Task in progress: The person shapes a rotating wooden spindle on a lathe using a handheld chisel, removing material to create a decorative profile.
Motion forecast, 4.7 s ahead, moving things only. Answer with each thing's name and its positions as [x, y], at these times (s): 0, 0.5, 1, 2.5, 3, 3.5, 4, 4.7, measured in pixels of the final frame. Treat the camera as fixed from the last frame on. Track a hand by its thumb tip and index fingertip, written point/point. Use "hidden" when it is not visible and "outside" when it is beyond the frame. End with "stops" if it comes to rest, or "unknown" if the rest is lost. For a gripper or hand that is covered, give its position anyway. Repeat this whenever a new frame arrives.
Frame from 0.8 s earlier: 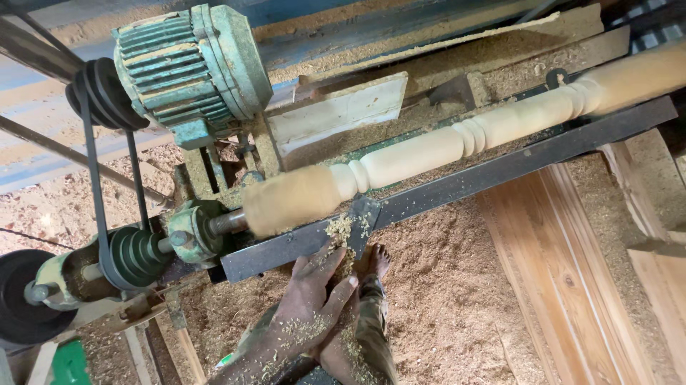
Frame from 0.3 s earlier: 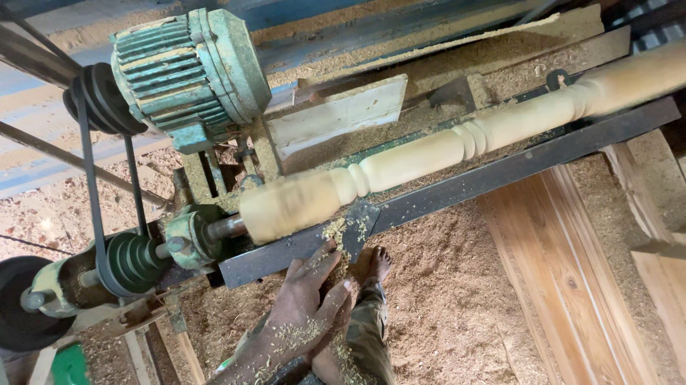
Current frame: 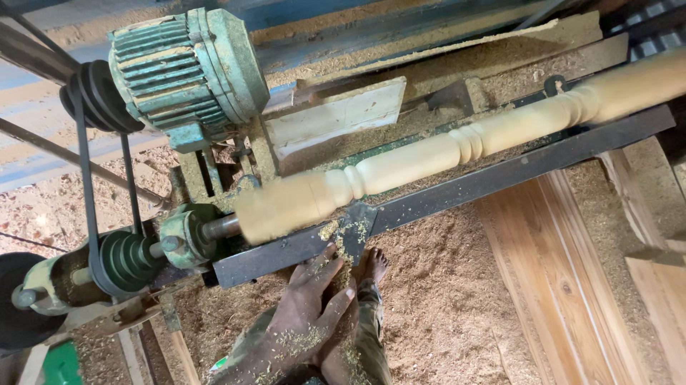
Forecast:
flat metal woodturning chisel: [350, 251] [361, 249] [368, 245] [381, 223] [380, 233] [376, 242] [389, 280] [503, 186]
left hand: [349, 292]/[337, 258] [364, 294]/[347, 262] [376, 289]/[356, 263] [350, 223]/[366, 234] [348, 227]/[360, 241] [344, 229]/[356, 256] [363, 232]/[369, 241] [466, 183]/[472, 191]
right hand: [342, 295]/[339, 294] [355, 289]/[353, 289] [368, 283]/[368, 281] [402, 233]/[402, 222] [397, 254]/[402, 254] [386, 268]/[395, 271] [410, 310]/[413, 290] [539, 200]/[529, 192]

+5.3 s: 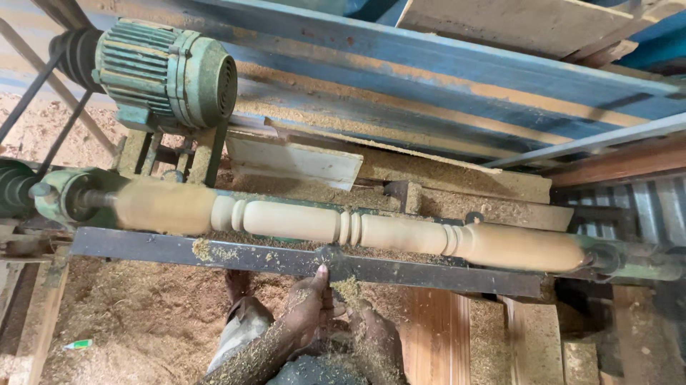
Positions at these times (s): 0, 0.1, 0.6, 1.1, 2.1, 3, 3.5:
flat metal woodturning chisel: [344, 284] [343, 285] [340, 288] [340, 284] [342, 289] [335, 288] [331, 290]
right hand: [349, 324]/[356, 305] [345, 324]/[354, 302] [354, 312]/[347, 311] [339, 319]/[350, 310] [353, 316]/[353, 301] [341, 319]/[349, 303] [331, 321]/[339, 312]

